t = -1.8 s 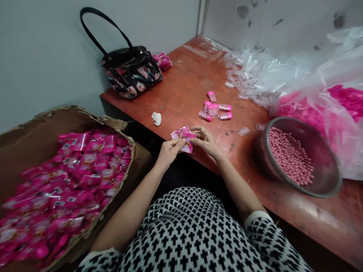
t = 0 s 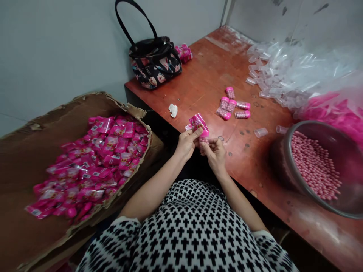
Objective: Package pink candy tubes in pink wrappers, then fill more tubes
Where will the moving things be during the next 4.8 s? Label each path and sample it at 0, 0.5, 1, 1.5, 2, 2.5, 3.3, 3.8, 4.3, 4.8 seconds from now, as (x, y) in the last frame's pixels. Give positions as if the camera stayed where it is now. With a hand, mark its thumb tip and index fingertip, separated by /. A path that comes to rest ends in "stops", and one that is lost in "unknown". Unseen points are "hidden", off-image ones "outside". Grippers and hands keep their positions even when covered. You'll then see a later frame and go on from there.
pink candy wrapper: (199, 125) (197, 124) (196, 124) (208, 134) (194, 128) (201, 129) (206, 126) (206, 127) (208, 129) (205, 132)
pink-capped candy tube: (204, 137) (203, 137) (216, 139) (223, 145) (223, 137) (212, 142) (211, 140) (209, 139) stops
left hand: (204, 129)/(202, 133) (204, 128)/(200, 134) (203, 129)/(202, 133) (207, 133)/(205, 137) (194, 125)/(193, 130) (200, 127)/(199, 130) (212, 133)/(208, 139) (212, 133)/(208, 139) (212, 138)/(210, 144) (211, 141)/(209, 144)
right hand: (203, 143)/(207, 142) (202, 142)/(206, 141) (218, 136)/(220, 136) (214, 129)/(215, 126) (219, 141)/(219, 145) (210, 146)/(208, 152) (209, 144)/(207, 148) (207, 145)/(204, 149) (208, 143)/(205, 148) (210, 145)/(212, 144)

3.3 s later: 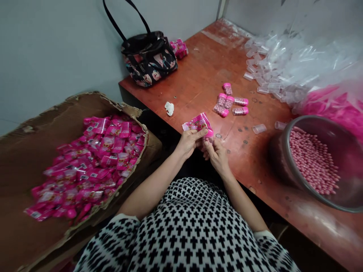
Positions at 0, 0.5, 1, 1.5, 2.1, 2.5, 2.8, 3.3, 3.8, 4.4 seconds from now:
left hand: (208, 131)/(205, 137) (209, 131)/(205, 137) (209, 136)/(207, 142) (208, 139)/(206, 142) (127, 136)/(145, 120) (190, 128)/(192, 125) (190, 126)/(192, 125) (191, 127)/(193, 127) (170, 109)/(171, 106) (191, 127)/(194, 124)
right hand: (206, 143)/(205, 146) (204, 143)/(202, 147) (205, 141)/(202, 147) (207, 144)/(209, 142) (205, 136)/(206, 137) (204, 137)/(205, 140) (202, 130)/(203, 133) (202, 133)/(202, 136) (201, 137)/(203, 140) (203, 136)/(205, 138)

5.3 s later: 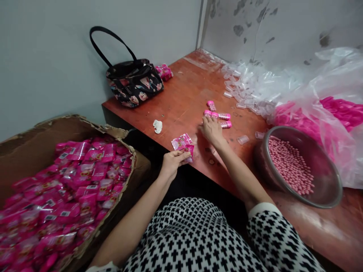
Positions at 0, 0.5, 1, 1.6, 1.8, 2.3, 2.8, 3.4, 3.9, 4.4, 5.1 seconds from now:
pink candy wrapper: (187, 152) (182, 146) (175, 146) (178, 145) (182, 143) (185, 142) (186, 147) (171, 152) hidden hidden hidden
pink-capped candy tube: (208, 122) (213, 138) (210, 144) (191, 156) (192, 155) (192, 152) (190, 150) (176, 152) hidden hidden hidden
pink candy wrapper: (181, 141) (181, 141) (181, 141) (181, 141) (181, 141) (181, 141) (181, 141) (181, 141) (181, 141) (198, 146) (191, 146)
left hand: (191, 153)/(188, 156) (182, 147)/(182, 148) (176, 145)/(176, 146) (183, 143)/(183, 146) (188, 146)/(187, 145) (192, 146)/(191, 148) (194, 153)/(194, 156) (172, 159)/(177, 160) (182, 146)/(183, 140) (190, 150)/(190, 143) (187, 147)/(186, 149)
right hand: (201, 127)/(201, 124) (215, 136)/(220, 133) (210, 147)/(210, 149) (193, 161)/(191, 159) (193, 161)/(192, 158) (195, 159)/(194, 156) (195, 157)/(196, 155) (184, 160)/(189, 160) (193, 156)/(194, 160) (194, 146)/(198, 139) (221, 124)/(227, 126)

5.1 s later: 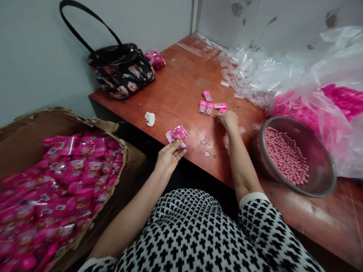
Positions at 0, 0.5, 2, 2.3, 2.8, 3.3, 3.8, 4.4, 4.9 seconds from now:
pink candy wrapper: (179, 138) (170, 138) (182, 135) (179, 137) (182, 138) (182, 148) hidden hidden hidden
pink-capped candy tube: (221, 113) (188, 152) (187, 148) (185, 151) (187, 154) (185, 153) hidden hidden hidden
left hand: (180, 140)/(179, 142) (174, 136)/(175, 139) (188, 142)/(187, 148) (187, 144)/(188, 149) (188, 146)/(189, 151) (191, 155)/(192, 159) (124, 145)/(129, 134) (176, 138)/(177, 134) (174, 138)/(174, 141)
right hand: (216, 116)/(223, 117) (189, 157)/(193, 156) (186, 154)/(190, 153) (187, 154)/(190, 154) (188, 155)/(191, 156) (186, 158)/(195, 147) (191, 148)/(192, 148) (186, 140)/(190, 136) (178, 135)/(184, 126)

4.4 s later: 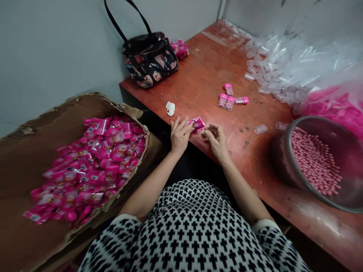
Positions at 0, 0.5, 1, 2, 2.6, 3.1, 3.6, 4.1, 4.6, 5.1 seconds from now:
pink candy wrapper: (196, 124) (195, 129) (190, 124) (182, 122) (193, 125) (200, 124) (196, 123) (199, 129) hidden hidden
pink-capped candy tube: (229, 89) (229, 89) (229, 89) (225, 91) (202, 139) (205, 137) (202, 136) (202, 135) hidden hidden
left hand: (193, 129)/(195, 125) (193, 128)/(192, 131) (192, 127)/(190, 130) (183, 122)/(184, 125) (195, 122)/(197, 128) (206, 130)/(203, 136) (202, 130)/(202, 135) (206, 137)/(206, 142) (130, 136)/(147, 131) (195, 129)/(197, 126)
right hand: (205, 131)/(208, 128) (197, 125)/(203, 117) (194, 121)/(197, 115) (223, 90)/(222, 96) (201, 140)/(201, 143) (203, 142)/(203, 143) (205, 142)/(206, 137) (206, 143)/(209, 140) (202, 136)/(203, 139) (205, 131)/(204, 134)

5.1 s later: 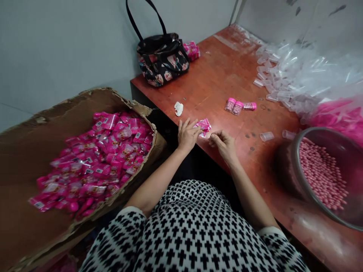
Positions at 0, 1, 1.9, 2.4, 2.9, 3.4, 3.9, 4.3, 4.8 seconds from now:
pink candy wrapper: (202, 126) (198, 128) (210, 127) (211, 126) (205, 125) (201, 134) (205, 136) (211, 129) (214, 128)
pink-capped candy tube: (238, 108) (238, 108) (238, 108) (238, 108) (238, 109) (219, 144) (213, 147) (213, 142) (214, 141)
left hand: (202, 131)/(204, 128) (198, 127)/(198, 130) (206, 130)/(204, 132) (207, 131)/(204, 135) (201, 131)/(197, 133) (201, 129)/(197, 133) (205, 130)/(203, 134) (213, 132)/(210, 132) (217, 136)/(215, 142)
right hand: (213, 134)/(212, 137) (201, 124)/(205, 120) (206, 128)/(207, 122) (217, 115)/(218, 117) (240, 110)/(240, 111) (223, 146)/(219, 146) (214, 149)/(212, 146) (213, 145)/(212, 145) (214, 144)/(213, 146)

